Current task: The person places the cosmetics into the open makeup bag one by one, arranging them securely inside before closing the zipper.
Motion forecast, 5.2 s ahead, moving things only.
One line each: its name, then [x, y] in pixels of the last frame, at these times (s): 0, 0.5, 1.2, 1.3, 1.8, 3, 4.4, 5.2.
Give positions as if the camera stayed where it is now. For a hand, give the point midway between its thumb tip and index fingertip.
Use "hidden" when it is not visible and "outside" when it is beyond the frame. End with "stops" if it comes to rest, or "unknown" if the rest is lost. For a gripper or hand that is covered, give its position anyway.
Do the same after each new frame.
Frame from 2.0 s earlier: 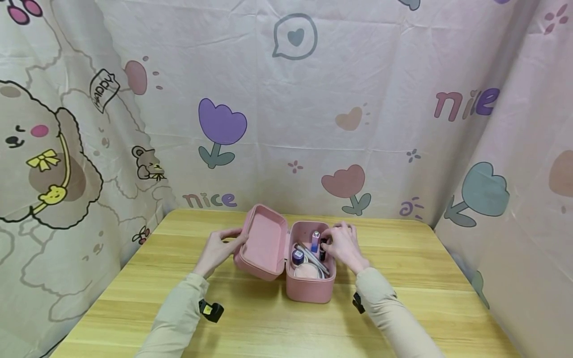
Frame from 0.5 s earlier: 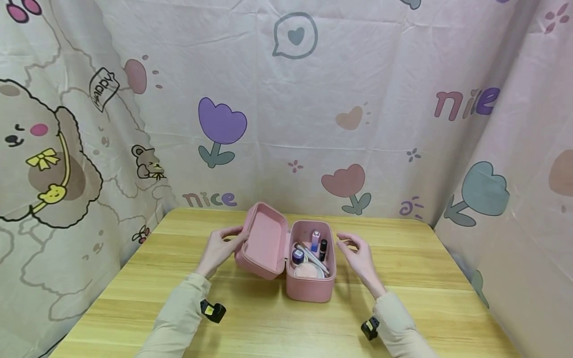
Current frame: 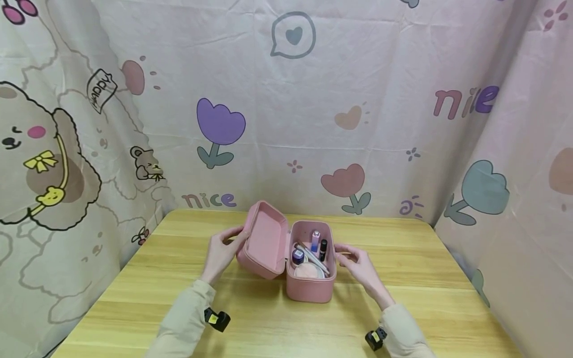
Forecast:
left hand: [240, 230] [242, 232] [257, 234] [260, 235] [274, 240] [282, 252] [280, 252] [280, 260]

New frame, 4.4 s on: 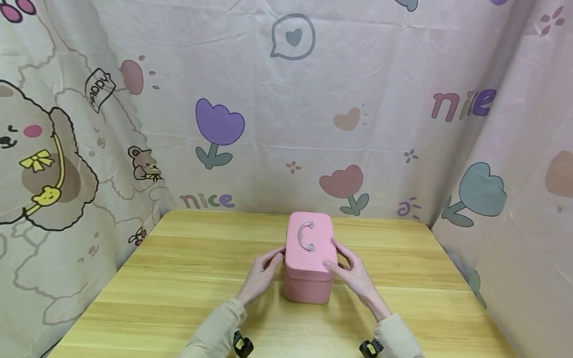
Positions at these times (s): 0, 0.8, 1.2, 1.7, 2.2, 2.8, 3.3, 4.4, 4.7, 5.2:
left hand: [279, 253] [278, 261] [277, 264] [276, 266] [276, 276] [282, 290] [299, 297] [309, 297] [302, 286] [291, 256]

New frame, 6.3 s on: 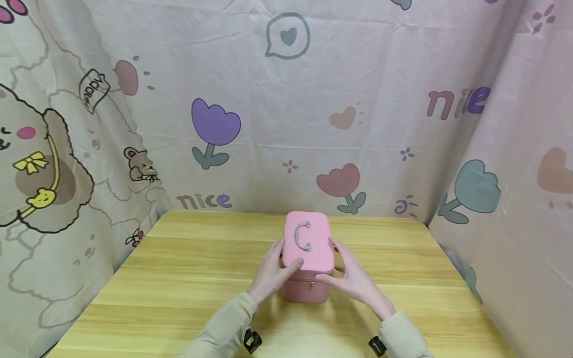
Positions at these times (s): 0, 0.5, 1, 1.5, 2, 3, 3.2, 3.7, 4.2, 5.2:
right hand: [318, 260] [317, 291] [310, 297] [312, 295] [309, 296] [316, 294] [317, 293] [332, 290] [321, 291] [297, 293]

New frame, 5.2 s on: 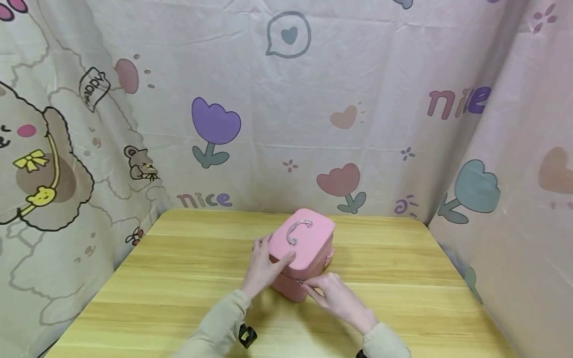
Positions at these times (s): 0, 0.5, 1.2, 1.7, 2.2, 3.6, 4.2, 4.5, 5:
right hand: [297, 292] [294, 293] [306, 286] [316, 278] [311, 282] [300, 286] [312, 286] [323, 284] [336, 285]

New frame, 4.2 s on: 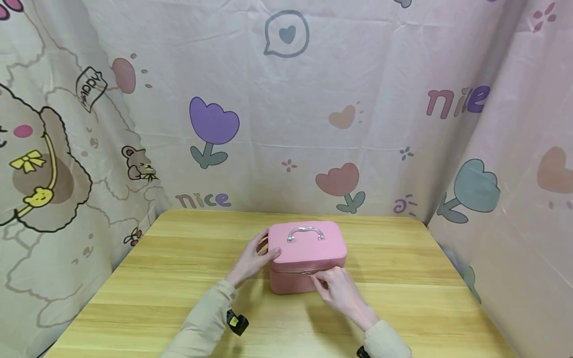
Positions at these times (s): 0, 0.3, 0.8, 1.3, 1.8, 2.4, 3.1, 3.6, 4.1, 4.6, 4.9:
right hand: [310, 286] [321, 284] [335, 286] [332, 286] [325, 286] [312, 289] [322, 291] [329, 294] [311, 293] stops

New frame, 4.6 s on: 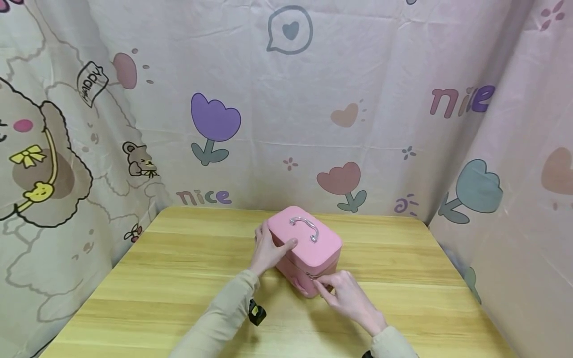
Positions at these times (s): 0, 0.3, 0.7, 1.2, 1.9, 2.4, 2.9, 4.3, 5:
right hand: [309, 289] [309, 290] [316, 291] [329, 287] [328, 288] [324, 290] [319, 290] [329, 284] [332, 283]

